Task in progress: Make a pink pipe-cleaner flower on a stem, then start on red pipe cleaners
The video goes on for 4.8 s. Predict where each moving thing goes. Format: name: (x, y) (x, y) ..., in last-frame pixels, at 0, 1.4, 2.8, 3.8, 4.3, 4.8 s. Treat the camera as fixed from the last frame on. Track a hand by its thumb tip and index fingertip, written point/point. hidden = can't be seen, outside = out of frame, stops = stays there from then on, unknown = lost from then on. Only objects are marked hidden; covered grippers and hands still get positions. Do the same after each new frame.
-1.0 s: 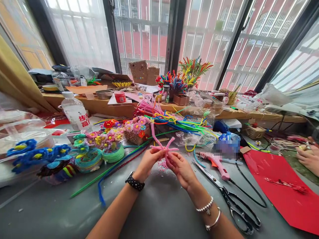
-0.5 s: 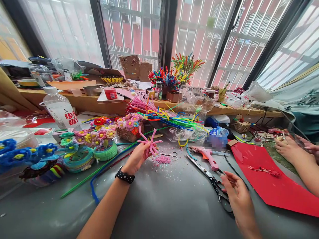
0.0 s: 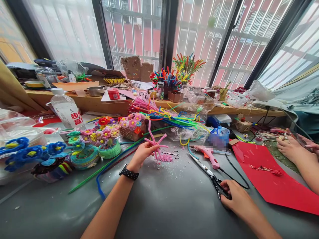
large black-handled scissors: (214, 179) (177, 162) stops
right hand: (222, 194)/(220, 189) (181, 172)/(177, 173) (184, 168)/(179, 171) (185, 170)/(178, 172) (179, 170)/(178, 176) (186, 170)/(181, 176)

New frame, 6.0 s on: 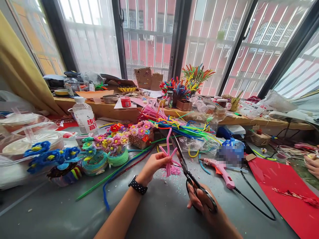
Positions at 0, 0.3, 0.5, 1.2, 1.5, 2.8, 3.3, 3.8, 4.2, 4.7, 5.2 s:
pink pipe-cleaner flower: (169, 158) (167, 157) (166, 154) (164, 151) (165, 150) (164, 151) (162, 151) (161, 151) (161, 151) (162, 152) (164, 152)
large black-handled scissors: (187, 174) (197, 171) (196, 168) (197, 166) (197, 166) (188, 177) (187, 176) (186, 177) (185, 178) (185, 176) (186, 175)
left hand: (172, 157)/(170, 161) (171, 156)/(170, 159) (169, 154)/(170, 158) (165, 154)/(163, 151) (164, 153)/(163, 148) (165, 150)/(161, 144) (162, 150)/(158, 142) (162, 150)/(157, 141) (162, 151)/(157, 142) stops
right hand: (197, 189)/(191, 196) (198, 180)/(201, 196) (197, 177)/(200, 192) (198, 175)/(200, 188) (198, 174)/(198, 184) (198, 198)/(185, 192) (198, 199)/(186, 194) (197, 201)/(185, 195) (192, 195)/(184, 194) (197, 195)/(182, 191) (192, 188)/(186, 194)

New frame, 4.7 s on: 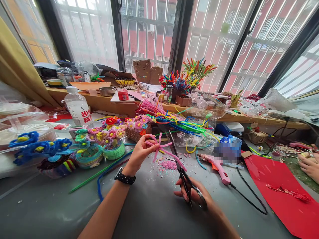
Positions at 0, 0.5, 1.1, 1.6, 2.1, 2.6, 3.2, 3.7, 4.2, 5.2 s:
pink pipe-cleaner flower: (159, 147) (161, 147) (162, 149) (162, 148) (161, 149) (161, 150) (162, 149) (163, 149) (165, 150) (167, 151)
left hand: (160, 145)/(154, 138) (161, 146)/(155, 139) (162, 146)/(156, 140) (162, 146)/(156, 141) (162, 147)/(156, 140) (162, 147)/(156, 141) (162, 147)/(155, 139) (163, 148)/(157, 141) (165, 148)/(159, 141) (167, 149)/(162, 143)
right hand: (193, 190)/(178, 186) (188, 184)/(181, 189) (193, 182)/(181, 184) (188, 183)/(184, 192) (191, 184)/(187, 192) (192, 184)/(186, 192) (195, 188)/(182, 190) (199, 188)/(182, 190) (200, 190)/(182, 191) (198, 196)/(185, 195)

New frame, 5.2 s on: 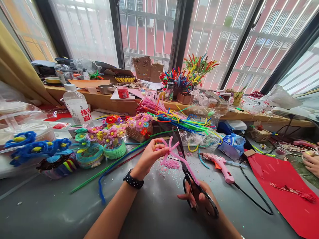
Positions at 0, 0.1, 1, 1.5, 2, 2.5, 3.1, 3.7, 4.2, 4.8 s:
pink pipe-cleaner flower: (169, 151) (169, 150) (167, 148) (166, 147) (164, 146) (168, 151) (170, 153) (165, 145) (170, 148) (172, 149)
large black-handled scissors: (186, 169) (185, 169) (188, 170) (192, 163) (204, 171) (207, 184) stops
small silver scissors: (174, 159) (174, 159) (174, 159) (174, 159) (174, 159) (174, 159) (174, 159) (174, 159) (185, 162) (186, 160)
left hand: (169, 149)/(164, 142) (168, 148)/(163, 142) (168, 148)/(160, 140) (166, 146)/(157, 138) (164, 146)/(156, 137) (168, 151)/(161, 138) (170, 153)/(166, 143) (165, 147)/(162, 144) (166, 153)/(171, 153) (167, 159)/(177, 159)
right hand: (203, 197)/(188, 195) (204, 197)/(186, 192) (194, 194)/(184, 183) (187, 186)/(194, 178) (207, 189)/(209, 185) (178, 154)/(179, 151) (176, 153)/(177, 155) (186, 161)/(184, 160) (187, 166)/(188, 168) (187, 166)/(189, 168)

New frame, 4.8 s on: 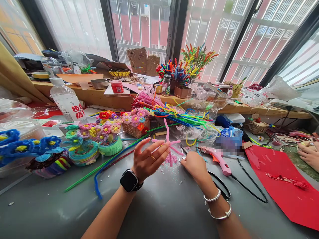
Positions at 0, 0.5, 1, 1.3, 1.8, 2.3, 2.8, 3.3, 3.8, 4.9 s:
pink pipe-cleaner flower: (168, 144) (167, 144) (166, 142) (165, 141) (165, 141) (164, 141) (164, 140) (159, 136) (169, 148) (169, 146)
small silver scissors: (183, 155) (187, 146) (182, 145) (181, 149) (180, 149) (180, 149) (181, 149) (183, 148) (182, 161) (182, 161)
left hand: (163, 154)/(174, 154) (162, 152)/(173, 152) (161, 153)/(172, 152) (160, 151)/(170, 150) (160, 151)/(171, 151) (162, 148)/(169, 148) (161, 149)/(169, 148) (157, 140)/(150, 130) (169, 149)/(164, 138) (168, 146)/(172, 148)
right hand: (185, 160)/(187, 162) (186, 149)/(186, 154) (180, 150)/(186, 157) (180, 156)/(187, 160) (180, 157)/(186, 160) (181, 157)/(187, 162) (182, 157)/(187, 162) (184, 152)/(187, 158) (182, 146)/(178, 148) (174, 151)/(174, 150)

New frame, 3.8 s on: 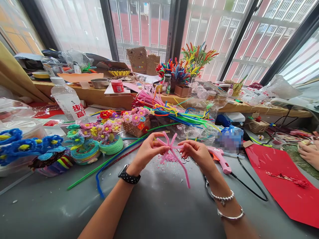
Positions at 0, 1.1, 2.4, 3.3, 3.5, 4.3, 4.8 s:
left hand: (170, 148)/(165, 137) (169, 145)/(172, 147) (169, 144)/(172, 146) (170, 145)/(172, 148) (170, 144)/(172, 147) (173, 146)/(172, 149) (171, 144)/(168, 148)
right hand: (183, 145)/(179, 147) (175, 150)/(175, 149) (178, 146)/(177, 141) (175, 153)/(169, 150) (176, 149)/(172, 147) (174, 147)/(172, 152) (177, 149)/(173, 144)

